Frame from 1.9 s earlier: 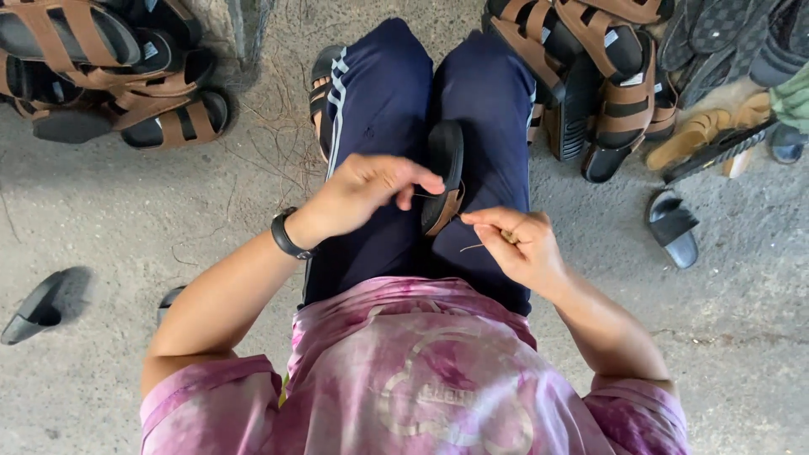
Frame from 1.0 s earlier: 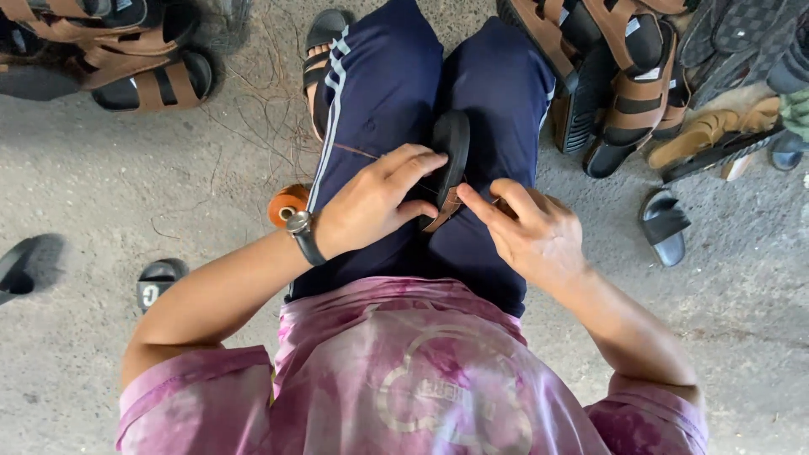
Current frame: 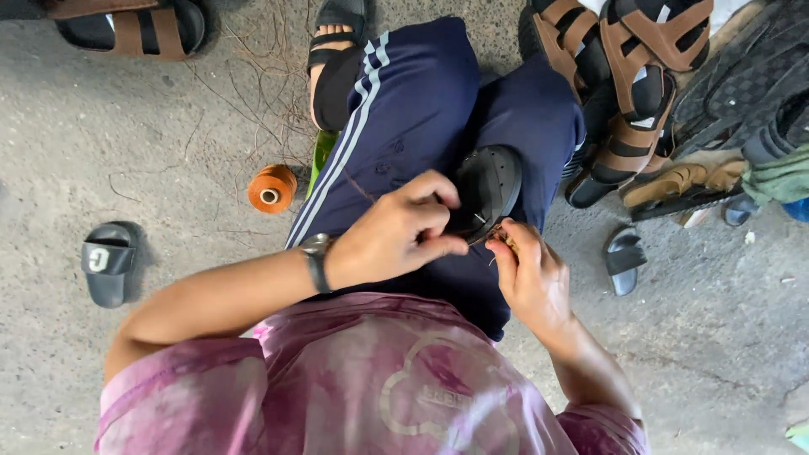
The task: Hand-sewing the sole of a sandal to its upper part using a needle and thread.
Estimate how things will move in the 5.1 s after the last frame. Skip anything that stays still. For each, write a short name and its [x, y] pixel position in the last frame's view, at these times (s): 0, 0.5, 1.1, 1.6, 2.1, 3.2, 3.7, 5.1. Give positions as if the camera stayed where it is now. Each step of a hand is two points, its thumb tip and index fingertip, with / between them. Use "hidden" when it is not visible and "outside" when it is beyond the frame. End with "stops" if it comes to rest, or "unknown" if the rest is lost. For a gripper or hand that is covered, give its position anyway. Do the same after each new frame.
black sandal with brown strap: [484, 192] [481, 194] [483, 195] [507, 201] [473, 192] [483, 183] [483, 191] [483, 193]
wooden-handled sewing awl: [508, 240] [542, 256] [530, 266] [520, 275] [521, 254] [515, 228] [500, 230] [521, 262]
length of orange thread: [362, 191] [486, 233] [375, 204] [492, 248] [481, 219] [363, 170] [477, 216] [481, 243]
left hand: [464, 242]/[443, 226] [471, 232]/[473, 224] [470, 258]/[450, 262] [478, 184]/[491, 218] [459, 232]/[435, 194] [470, 236]/[483, 190] [460, 229]/[473, 221] [467, 242]/[436, 219]
right hand: [487, 241]/[505, 219] [546, 259]/[516, 235] [565, 277]/[552, 258] [493, 263]/[489, 258] [490, 243]/[480, 238] [513, 226]/[488, 208] [489, 235]/[499, 217] [493, 254]/[487, 249]

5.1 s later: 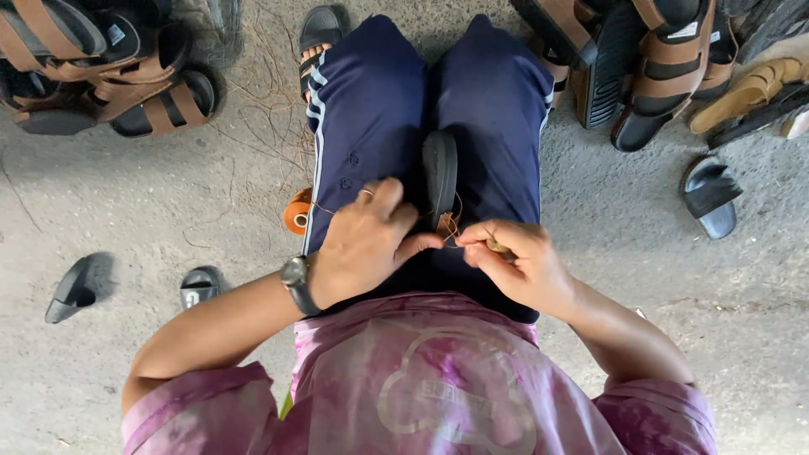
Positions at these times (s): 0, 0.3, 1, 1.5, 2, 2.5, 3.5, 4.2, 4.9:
wooden-handled sewing awl: [498, 246] [522, 249] [499, 257] [493, 226] [502, 230] hidden hidden [497, 244] [515, 253]
length of orange thread: [453, 235] [426, 195] [459, 224] [413, 187] [342, 179] [337, 176] [468, 228] [332, 225] [471, 236]
left hand: [439, 237]/[404, 221] [381, 164]/[421, 174] [436, 219]/[424, 212] [419, 208]/[379, 178] [436, 227]/[436, 182] [447, 228]/[446, 182] [454, 237]/[441, 227] [441, 245]/[433, 227] [413, 226]/[431, 218]
right hand: [468, 244]/[459, 241] [486, 238]/[468, 231] [477, 242]/[465, 243] [470, 222]/[458, 207] [494, 228]/[462, 207] [484, 222]/[453, 202] [543, 240]/[498, 217] [476, 232]/[473, 232] [493, 246]/[482, 250]

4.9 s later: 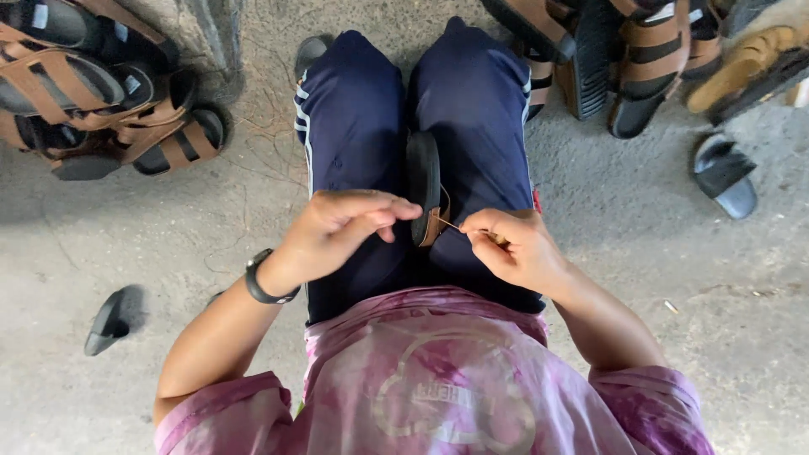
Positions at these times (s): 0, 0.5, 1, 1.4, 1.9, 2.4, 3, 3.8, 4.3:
black sandal with brown strap: [426, 190] [426, 190] [426, 190] [426, 190] [426, 190] [426, 190] [426, 190] [426, 190] [471, 219]
wooden-handled sewing awl: [498, 239] [540, 219] [576, 201] [602, 189] hidden hidden hidden hidden [625, 193]
red thread snips: [537, 201] [532, 196] [530, 195] [590, 177] [440, 223] [460, 226] [455, 230] [402, 235] [590, 160]
length of orange thread: [449, 224] [388, 186] [409, 179] [386, 181] [360, 206] [306, 219] [301, 226] [302, 222] [354, 231]
left hand: [388, 216]/[402, 206] [363, 180]/[344, 173] [441, 224]/[441, 215] [432, 221]/[427, 222] [412, 244]/[414, 246] [385, 242]/[386, 245] [384, 252]/[385, 248] [382, 221]/[384, 221] [489, 242]/[491, 222]
right hand: [477, 234]/[466, 239] [546, 168]/[549, 163] [524, 206]/[536, 200] [571, 185]/[577, 166] [444, 220]/[442, 201] [463, 224]/[466, 202] [455, 225]/[455, 205] [420, 215]/[421, 212] [585, 170]/[597, 151]

